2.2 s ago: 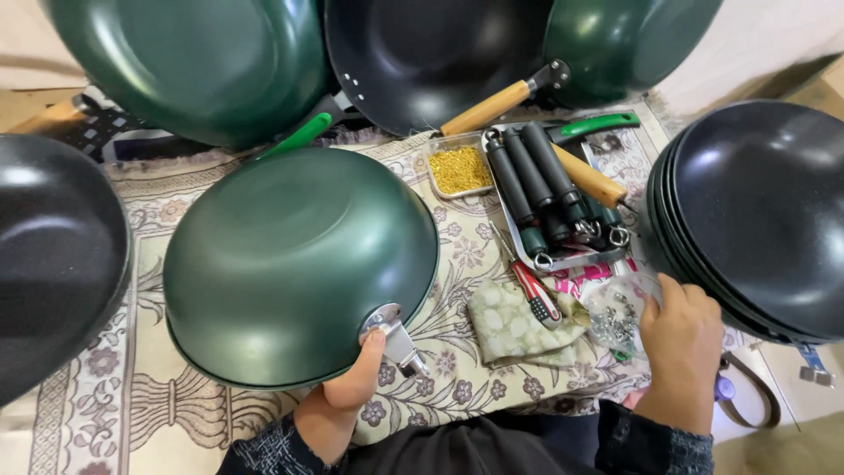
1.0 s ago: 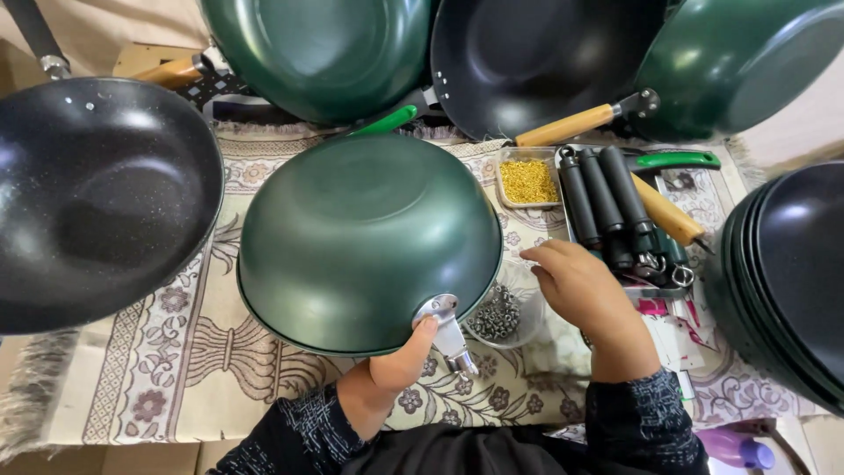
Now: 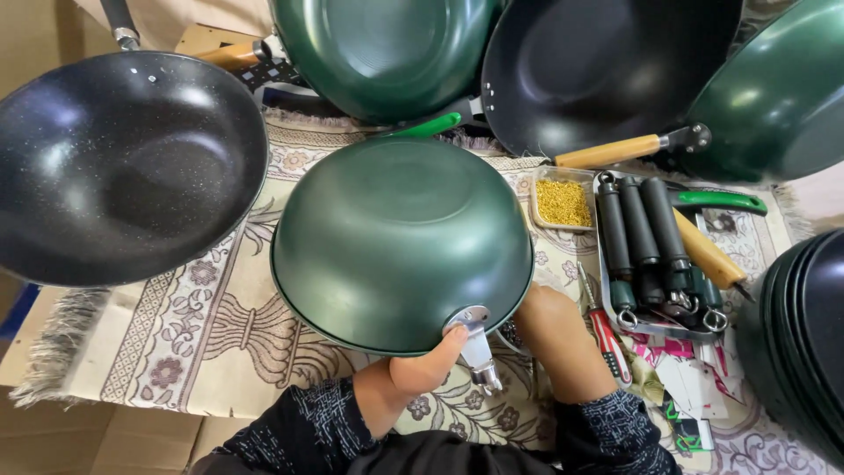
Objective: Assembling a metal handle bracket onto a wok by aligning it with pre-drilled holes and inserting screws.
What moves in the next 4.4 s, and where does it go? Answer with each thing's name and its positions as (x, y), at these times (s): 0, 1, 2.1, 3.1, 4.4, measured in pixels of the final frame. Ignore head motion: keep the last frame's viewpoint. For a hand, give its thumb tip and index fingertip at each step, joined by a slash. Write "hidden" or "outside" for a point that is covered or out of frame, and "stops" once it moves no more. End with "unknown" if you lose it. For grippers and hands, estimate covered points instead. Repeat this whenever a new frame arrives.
right hand: (502, 310)/(500, 286) (530, 299)/(532, 308) (541, 294)/(543, 310) (531, 305)/(527, 310) (475, 322)/(474, 317)

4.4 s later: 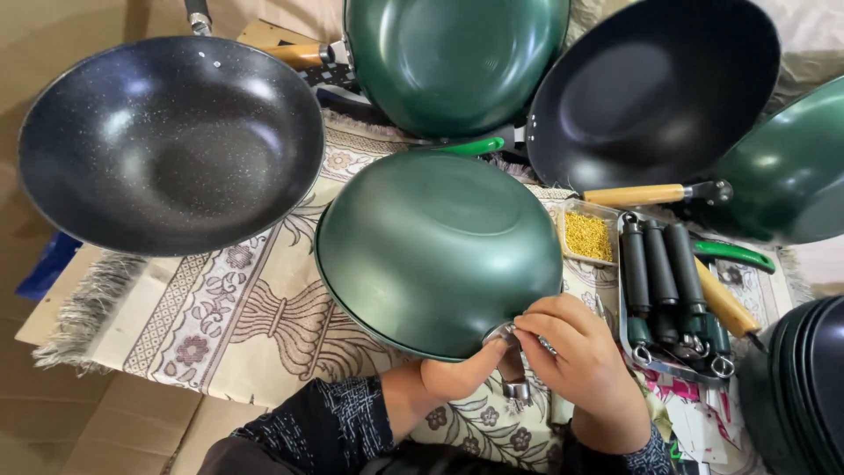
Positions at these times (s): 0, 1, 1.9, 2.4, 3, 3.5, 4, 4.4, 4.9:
left hand: (505, 338)/(518, 312) (507, 340)/(513, 374) (503, 337)/(519, 332) (499, 337)/(511, 313) (492, 337)/(482, 299) (504, 326)/(501, 296) stops
right hand: (520, 327)/(520, 323) (513, 334)/(512, 326) (512, 334)/(523, 331) (519, 330)/(523, 320) (563, 390)/(560, 374) (551, 333)/(550, 326) (525, 313)/(515, 308) (527, 322)/(516, 313) (524, 317)/(514, 307)

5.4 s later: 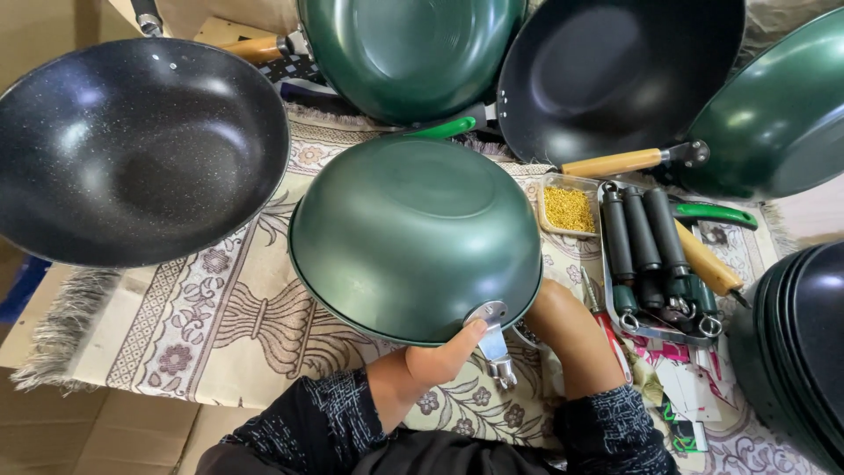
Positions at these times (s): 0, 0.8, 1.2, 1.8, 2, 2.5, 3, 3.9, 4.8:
left hand: (486, 312)/(473, 285) (485, 329)/(480, 292) (488, 328)/(497, 297) (488, 327)/(498, 362) (489, 329)/(499, 365) (489, 326)/(499, 358) (483, 324)/(493, 341) (491, 330)/(501, 361) (490, 326)/(498, 353)
right hand: (500, 298)/(490, 288) (503, 329)/(503, 316) (495, 326)/(494, 315) stops

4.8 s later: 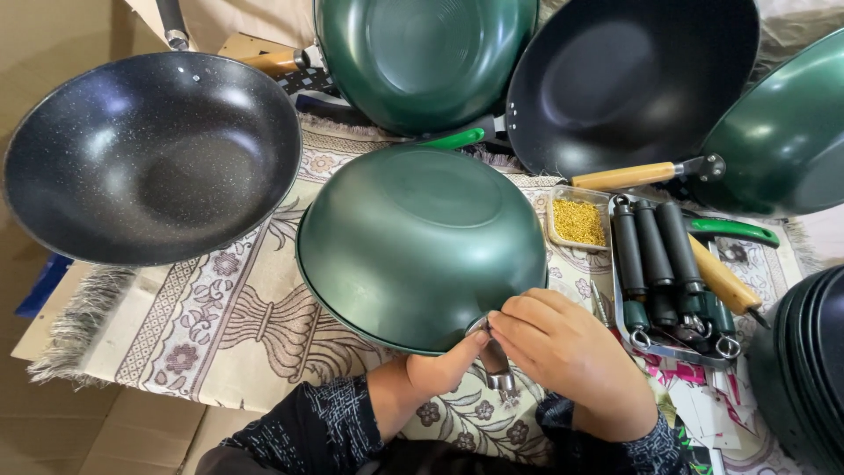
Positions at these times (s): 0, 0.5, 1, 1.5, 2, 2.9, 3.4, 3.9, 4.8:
left hand: (490, 329)/(499, 358) (482, 328)/(493, 331) (491, 328)/(497, 374) (490, 328)/(499, 368) (485, 327)/(493, 349) (486, 329)/(493, 354) (485, 329)/(497, 344) (491, 331)/(501, 369) (486, 327)/(492, 354)

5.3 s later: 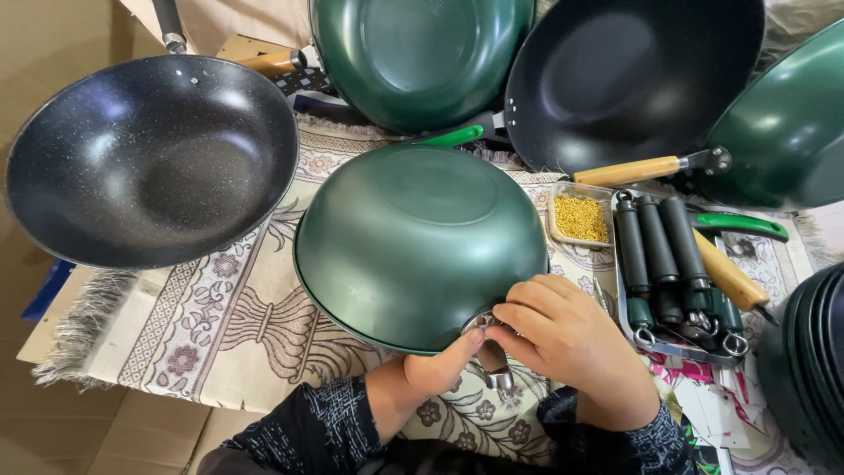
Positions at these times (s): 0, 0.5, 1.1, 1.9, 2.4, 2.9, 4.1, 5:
left hand: (484, 328)/(493, 356) (480, 329)/(496, 304) (484, 329)/(503, 313) (483, 329)/(498, 318) (485, 328)/(499, 312) (487, 328)/(501, 338) (494, 327)/(499, 356) (489, 330)/(503, 342)

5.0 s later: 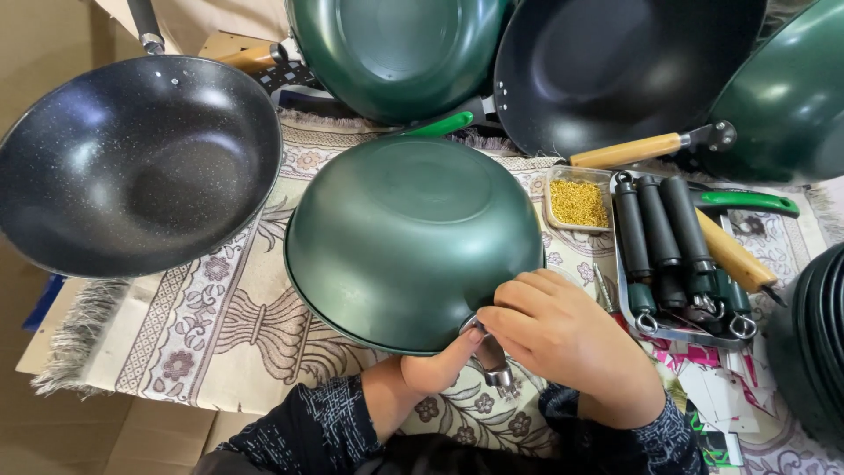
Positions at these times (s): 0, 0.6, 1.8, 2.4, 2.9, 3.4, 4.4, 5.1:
left hand: (479, 328)/(496, 339) (479, 328)/(499, 313) (479, 326)/(489, 334) (480, 328)/(499, 308) (477, 329)/(496, 309) (478, 328)/(497, 315) (474, 327)/(491, 319) (476, 328)/(493, 310)

